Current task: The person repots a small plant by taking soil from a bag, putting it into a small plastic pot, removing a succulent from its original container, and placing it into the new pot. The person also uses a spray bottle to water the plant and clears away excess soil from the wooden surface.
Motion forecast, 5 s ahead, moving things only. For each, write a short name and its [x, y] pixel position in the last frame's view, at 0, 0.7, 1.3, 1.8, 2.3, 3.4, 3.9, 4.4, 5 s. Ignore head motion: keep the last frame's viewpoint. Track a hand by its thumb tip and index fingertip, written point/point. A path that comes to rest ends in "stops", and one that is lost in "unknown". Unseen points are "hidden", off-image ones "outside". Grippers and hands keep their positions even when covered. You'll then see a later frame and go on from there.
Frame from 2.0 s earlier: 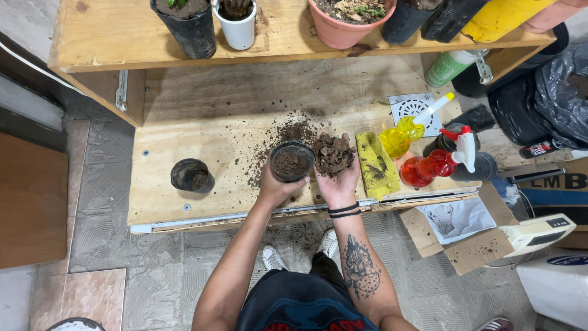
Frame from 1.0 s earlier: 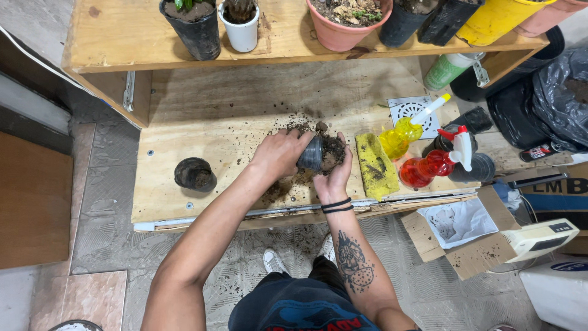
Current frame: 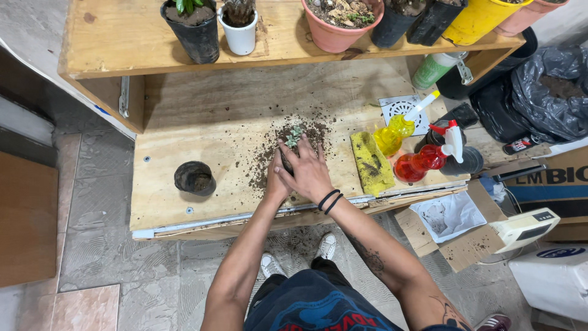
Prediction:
small succulent with root ball: [293, 138] [288, 149] [288, 148] [287, 151] [287, 152] [295, 149] stops
left hand: [302, 167]/[292, 157] [292, 174]/[283, 162] [294, 184]/[289, 166] [296, 187]/[292, 174] [292, 182]/[291, 174] [291, 181]/[291, 171] [289, 181]/[292, 177] [291, 177]/[291, 169] [292, 179]/[291, 170]
right hand: [276, 170]/[278, 143] [277, 185]/[279, 163] [291, 193]/[289, 171] [298, 194]/[292, 170] [300, 193]/[292, 170] [307, 185]/[294, 170] [305, 188]/[296, 175] [306, 182]/[295, 168] [306, 183]/[297, 169]

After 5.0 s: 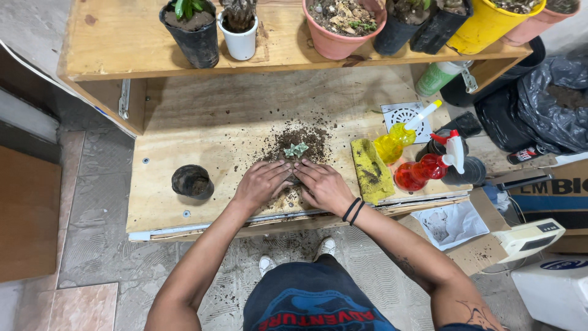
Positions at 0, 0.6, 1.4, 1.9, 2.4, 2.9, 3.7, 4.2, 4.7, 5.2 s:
small black plastic pot with soil: [292, 170] [293, 167] [317, 182] [318, 183] [337, 180] [348, 167] [340, 165] [340, 163] [342, 167] [341, 171]
small succulent with root ball: [296, 151] [297, 150] [326, 167] [328, 168] [346, 165] [357, 152] [354, 151] [354, 149] [357, 155] [357, 159]
red spray bottle: [425, 168] [425, 168] [425, 168] [425, 168] [428, 170] [421, 175] [398, 206] [396, 206] [393, 205] [399, 208]
left hand: [290, 183]/[290, 174] [311, 184]/[281, 150] [333, 205]/[311, 165] [334, 203]/[312, 163] [354, 202]/[328, 165] [368, 187]/[338, 150] [346, 180]/[332, 147] [344, 176]/[331, 145] [347, 179]/[336, 149] [344, 182]/[336, 153]
right hand: [304, 188]/[295, 173] [307, 185]/[308, 159] [309, 195]/[326, 172] [323, 206]/[332, 178] [429, 161]/[468, 140] [412, 155]/[412, 143] [367, 184]/[369, 186] [364, 184]/[365, 185] [361, 183]/[362, 186] [365, 185]/[367, 187]

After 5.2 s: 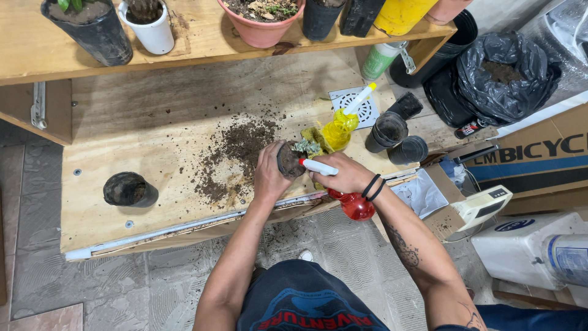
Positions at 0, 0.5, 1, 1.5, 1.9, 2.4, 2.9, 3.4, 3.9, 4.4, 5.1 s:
small succulent with root ball: [305, 148] [300, 143] [299, 142] [305, 149] [300, 144] [296, 140] [298, 150] [298, 144] [298, 145] [302, 146] [304, 151]
red spray bottle: [346, 192] [351, 193] [350, 188] [351, 191] [352, 195] [356, 191] [348, 191] [354, 195] [359, 194] [353, 195] [354, 193]
left hand: [295, 172]/[282, 144] [297, 167]/[278, 140] [302, 174]/[274, 143] [304, 180]/[283, 149] [301, 175]/[277, 146] [300, 172]/[274, 142] [303, 180]/[277, 153] [300, 175]/[275, 146] [300, 177]/[276, 147] [306, 177]/[282, 148] [309, 183]/[284, 155]

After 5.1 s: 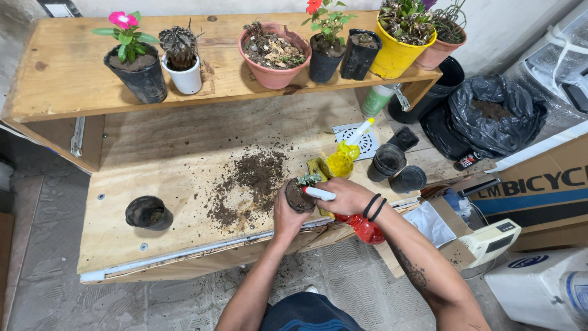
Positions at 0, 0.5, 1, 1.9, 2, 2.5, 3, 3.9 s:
small black plastic pot with soil: [300, 196] [297, 192] [299, 192] [296, 190] [294, 189] [293, 189] [294, 192] [327, 196]
small succulent with root ball: [309, 180] [306, 177] [307, 177] [302, 174] [300, 173] [300, 174] [301, 176] [336, 179]
red spray bottle: [356, 219] [362, 226] [364, 218] [360, 216] [356, 214] [370, 179] stops
left hand: [314, 211]/[290, 183] [311, 207]/[287, 181] [313, 207]/[287, 180] [313, 205]/[285, 179] [312, 204]/[284, 179] [309, 205]/[282, 180] [311, 208]/[284, 181] [347, 215]/[320, 181]
right hand: [316, 200]/[320, 200] [320, 208]/[323, 208] [323, 199]/[326, 198] [327, 197]/[328, 196] [332, 192]/[333, 193] [376, 152]/[374, 148] [375, 150]/[378, 146] [338, 222]/[356, 186]

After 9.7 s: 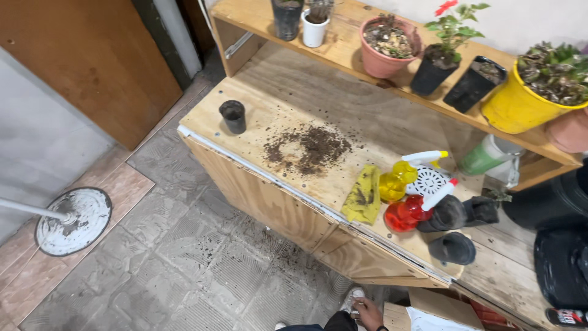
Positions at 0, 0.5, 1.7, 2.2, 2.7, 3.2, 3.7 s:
dirty yellow cloth: [362, 196] [362, 196] [362, 196] [370, 189] [365, 184] [354, 180] [351, 175]
right hand: [353, 297]/[352, 299] [337, 293]/[336, 295] [347, 198]/[350, 191] [363, 195]/[375, 189] [365, 185]/[371, 181] [351, 179]/[359, 175] [352, 171]/[354, 169]

